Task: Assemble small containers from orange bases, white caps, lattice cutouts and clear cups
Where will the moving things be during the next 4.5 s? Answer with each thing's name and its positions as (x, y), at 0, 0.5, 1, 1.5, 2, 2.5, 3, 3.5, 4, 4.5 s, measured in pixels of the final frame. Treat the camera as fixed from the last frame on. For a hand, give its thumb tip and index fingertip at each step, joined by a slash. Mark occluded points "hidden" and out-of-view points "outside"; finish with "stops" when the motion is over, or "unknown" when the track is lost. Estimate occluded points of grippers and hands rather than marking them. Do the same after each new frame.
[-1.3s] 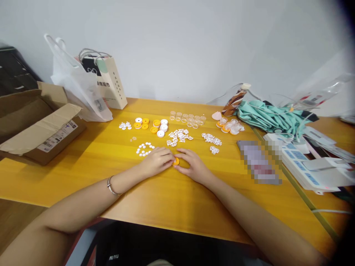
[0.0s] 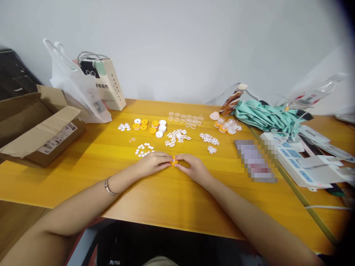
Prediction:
small white gear: hidden hidden hidden hidden hidden (146, 151) (154, 155) (163, 158) (172, 162) (171, 162)
left hand: (171, 165)/(175, 162) (170, 165)/(174, 162) (169, 166)/(173, 164) (150, 146)/(153, 145) (146, 154)/(147, 153) (148, 153)/(149, 153) (169, 163)/(171, 163) (169, 164)/(172, 164) (151, 150)/(154, 149) (149, 151)/(151, 153)

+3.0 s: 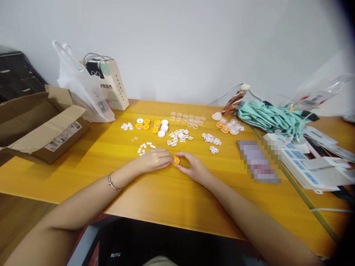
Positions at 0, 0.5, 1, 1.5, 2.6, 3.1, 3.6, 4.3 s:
small white gear: (156, 154) (165, 157) (174, 161) stops
left hand: (171, 162)/(173, 162) (171, 163)/(174, 163) (153, 149)/(156, 148) (151, 150)/(153, 152) (178, 164)/(180, 153) (178, 166)/(180, 157) stops
right hand: (177, 164)/(175, 156) (176, 165)/(175, 158) (176, 166)/(175, 158) (178, 162)/(177, 157) (186, 160)/(182, 159) (182, 164)/(178, 163) (183, 166)/(178, 165) (185, 164)/(180, 163)

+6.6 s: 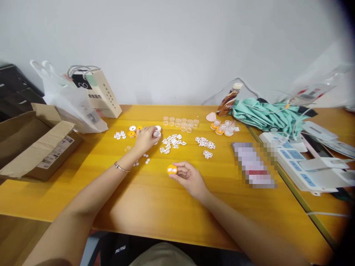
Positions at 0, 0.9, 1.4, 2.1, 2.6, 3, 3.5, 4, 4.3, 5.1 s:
orange round base: (172, 170) (177, 170) (176, 171) (176, 173) (175, 176) (174, 177) hidden hidden hidden hidden
white round cap: (157, 134) (168, 165) (169, 168) (170, 173) (170, 176) (169, 177) (169, 172) stops
left hand: (159, 136)/(158, 131) (166, 171)/(169, 159) (167, 174)/(172, 161) (168, 179)/(174, 166) (168, 182)/(175, 169) (168, 182)/(174, 170) (168, 178)/(174, 166) (171, 179)/(173, 173) (169, 179)/(172, 170) (170, 184)/(172, 165)
right hand: (171, 176)/(173, 166) (174, 180)/(178, 166) (172, 181)/(175, 167) (172, 182)/(172, 167) (171, 184)/(171, 171) (170, 186)/(169, 172) (170, 179)/(170, 167) (170, 174)/(174, 170) (197, 151)/(199, 153) (203, 150)/(207, 150)

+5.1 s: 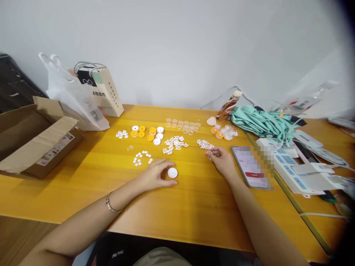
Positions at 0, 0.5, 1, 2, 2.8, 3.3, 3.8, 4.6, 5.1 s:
white lattice cutout: (210, 154) (205, 149) (173, 165) (173, 163) (172, 165) stops
white lattice cutout: hidden hidden hidden (184, 153) (174, 164) (172, 165) hidden hidden hidden
left hand: (175, 184)/(176, 166) (174, 178)/(177, 163) (169, 168)/(173, 163) (171, 165)/(170, 162) (171, 166)/(170, 165) (169, 166)/(170, 166) (170, 166)/(170, 168) (169, 166)/(171, 162) (168, 168)/(170, 167)
right hand: (206, 152)/(210, 152) (205, 150)/(210, 150) (178, 158)/(180, 160) (185, 153)/(183, 151) (175, 169)/(172, 161) (176, 169)/(172, 165) (177, 173)/(171, 166) (175, 167)/(174, 159) (179, 162)/(176, 160)

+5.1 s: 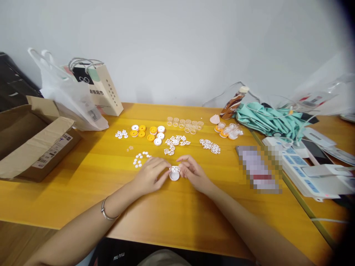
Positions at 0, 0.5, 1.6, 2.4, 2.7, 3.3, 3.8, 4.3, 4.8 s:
white lattice cutout: hidden (173, 153) (184, 156) (175, 165) (175, 166) (174, 164) (172, 166) hidden hidden
right hand: (181, 164)/(177, 162) (175, 157)/(173, 156) (183, 157)/(182, 151) (174, 170)/(171, 163) (173, 171)/(172, 163) (175, 168)/(174, 158) (174, 168)/(174, 160) (172, 183)/(173, 173) (172, 180)/(172, 171)

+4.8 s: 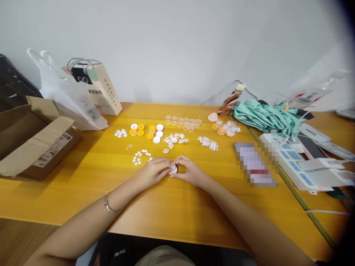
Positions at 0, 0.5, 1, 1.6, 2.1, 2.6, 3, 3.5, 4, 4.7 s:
clear plastic cup: (191, 129) (191, 129) (191, 129) (191, 129) (192, 127) (187, 148) (175, 165) (176, 161) (172, 160) (172, 162)
left hand: (171, 169)/(175, 168) (172, 169)/(174, 170) (171, 167)/(174, 168) (172, 178)/(174, 161) (174, 176)/(174, 166) (175, 175)/(174, 166) (175, 174)/(175, 166) (177, 171)/(176, 163) (173, 173)/(174, 165) (174, 173)/(175, 164)
right hand: (171, 176)/(170, 168) (171, 175)/(170, 166) (171, 174)/(170, 166) (182, 164)/(180, 153) (189, 127)/(195, 122) (191, 148)/(195, 142) (176, 169)/(175, 162) (177, 165)/(176, 157) (175, 163)/(173, 154) (174, 165)/(175, 157)

